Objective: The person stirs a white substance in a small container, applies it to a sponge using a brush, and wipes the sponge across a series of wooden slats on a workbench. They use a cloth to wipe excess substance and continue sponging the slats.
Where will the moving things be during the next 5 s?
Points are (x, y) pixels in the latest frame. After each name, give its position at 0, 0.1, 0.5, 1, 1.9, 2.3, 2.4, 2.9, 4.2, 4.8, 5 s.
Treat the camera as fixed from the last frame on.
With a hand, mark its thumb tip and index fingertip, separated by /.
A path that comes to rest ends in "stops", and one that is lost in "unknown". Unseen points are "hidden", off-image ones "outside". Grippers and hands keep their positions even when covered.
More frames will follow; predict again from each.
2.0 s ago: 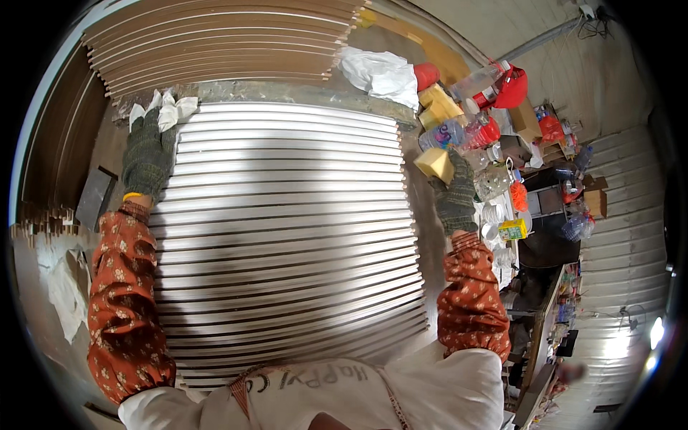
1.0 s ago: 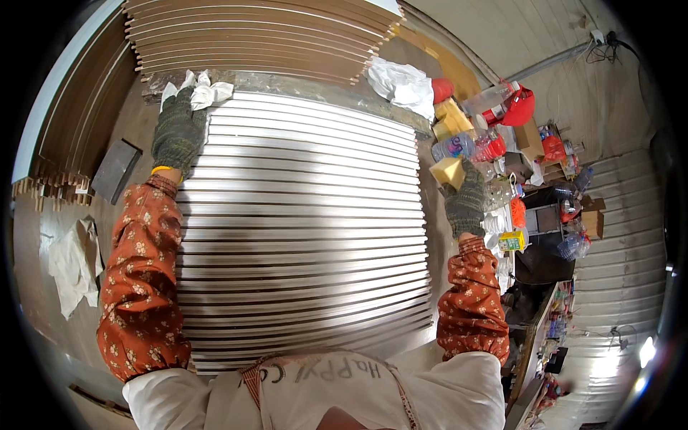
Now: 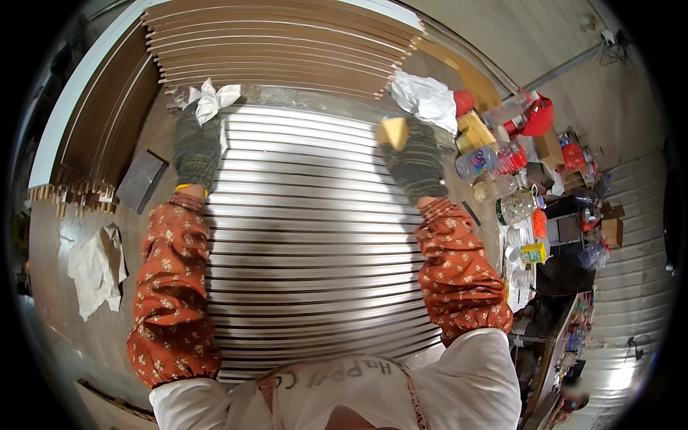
yellow sponge: (392, 133) (342, 123) (374, 129) (357, 112) (502, 222) (516, 268) (518, 277) stops
crumpled white wiping cloth: (213, 102) (218, 101) (210, 101) (177, 109) (244, 110) (281, 91) (355, 110) (227, 109) (194, 126) (242, 79) (354, 119)
left hand: (216, 116)/(201, 102) (218, 116)/(202, 103) (213, 111)/(197, 104) (186, 110)/(171, 115) (242, 130)/(233, 104) (280, 106)/(273, 80) (343, 118)/(348, 88) (250, 130)/(244, 109) (202, 142)/(195, 129) (247, 101)/(235, 82) (335, 163)/(363, 131)
right hand: (386, 140)/(408, 119) (333, 129)/(351, 115) (372, 135)/(383, 127) (348, 117)/(380, 100) (490, 221)/(503, 219) (502, 251)/(525, 246) (481, 215)/(499, 203) (394, 153)/(413, 134) unknown

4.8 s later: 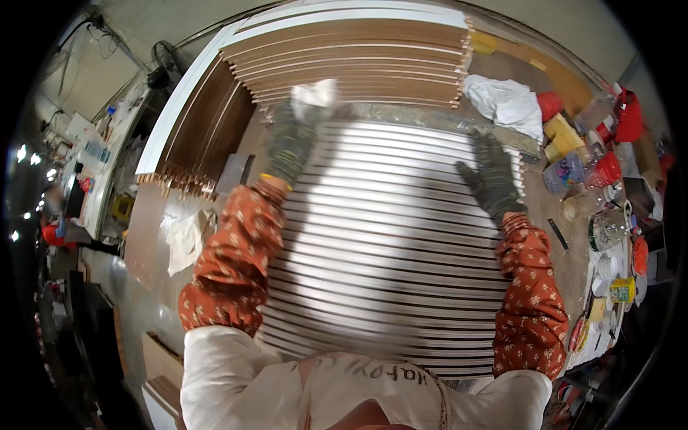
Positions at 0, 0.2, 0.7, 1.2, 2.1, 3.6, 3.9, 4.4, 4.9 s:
yellow sponge: (597, 310) (597, 310) (597, 310) (597, 310) (597, 310) (597, 310) (597, 310) (597, 310) (568, 287)
crumpled white wiping cloth: (313, 101) (410, 126) (469, 144) (474, 160) (439, 225) (517, 348) (524, 346) (534, 333) (534, 333)
left hand: (318, 118)/(309, 103) (395, 167)/(411, 135) (369, 149)/(367, 121) (366, 147)/(364, 121) (372, 144)/(368, 116) (370, 131)/(364, 105) (369, 151)/(369, 120) (326, 333)/(318, 307) (344, 346)/(338, 322)
right hand: (459, 163)/(474, 135) (427, 143)/(439, 122) (468, 153)/(474, 139) (470, 177)/(476, 165) (444, 241)/(451, 216) (516, 352)/(529, 350) (525, 349)/(539, 347) (593, 307)/(606, 297) (593, 300)/(612, 288)

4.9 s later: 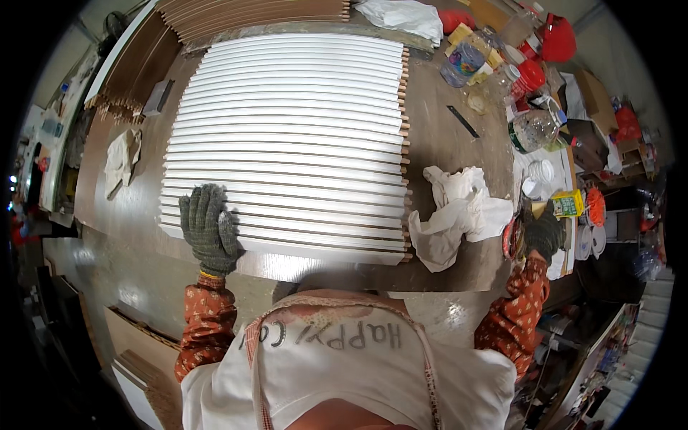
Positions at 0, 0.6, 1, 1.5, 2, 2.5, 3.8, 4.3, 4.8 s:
yellow sponge: (482, 165) (368, 101) (428, 116) (431, 123) (253, 104) (213, 106) (195, 133) (294, 161) (208, 148)
left hand: (223, 217)/(218, 191) (227, 215)/(220, 189) (228, 215)/(220, 189) (227, 215)/(220, 189) (240, 213)/(227, 188) (245, 216)/(230, 192) (208, 235)/(190, 214) (205, 234)/(184, 214) (211, 235)/(188, 214)
right hand: (529, 209)/(552, 199) (377, 118)/(380, 82) (431, 134)/(440, 100) (434, 140)/(442, 106) (265, 113)/(258, 81) (234, 114)/(227, 86) (212, 136)/(212, 104) (312, 172)/(317, 129) (232, 149)/(227, 116)

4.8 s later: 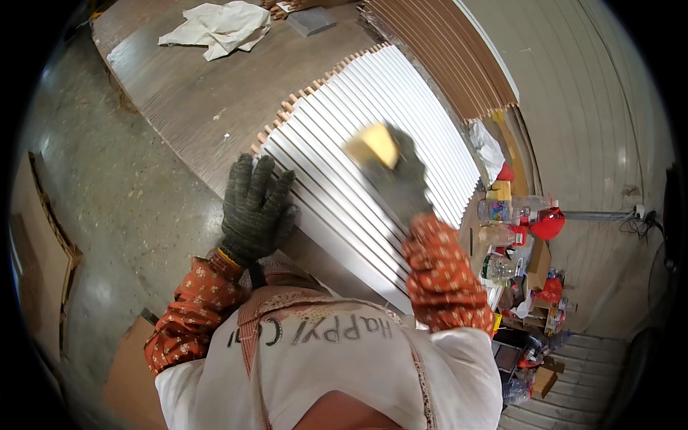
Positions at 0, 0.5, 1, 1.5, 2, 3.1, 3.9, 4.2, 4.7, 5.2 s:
yellow sponge: (372, 146) (415, 222) (328, 126) (425, 269) (247, 127) (460, 302) (474, 307) stops
crumpled white wiping cloth: (438, 303) (438, 303) (438, 303) (438, 303) (438, 303) (438, 303) (460, 297) (424, 170) (479, 201) (478, 197)
left hand: (289, 208)/(291, 174) (278, 193)/(252, 144) (279, 195)/(257, 142) (273, 192)/(252, 139) (271, 178)/(254, 135) (352, 66)/(362, 53) (396, 71)/(403, 62) stops
right hand: (375, 160)/(390, 131) (409, 231)/(432, 207) (320, 143)/(343, 107) (417, 283)/(445, 264) (257, 153)/(272, 106) (450, 304)/(469, 308) (446, 293)/(458, 291) (409, 191)/(414, 175) (461, 195)/(460, 192) (458, 187)/(458, 184)

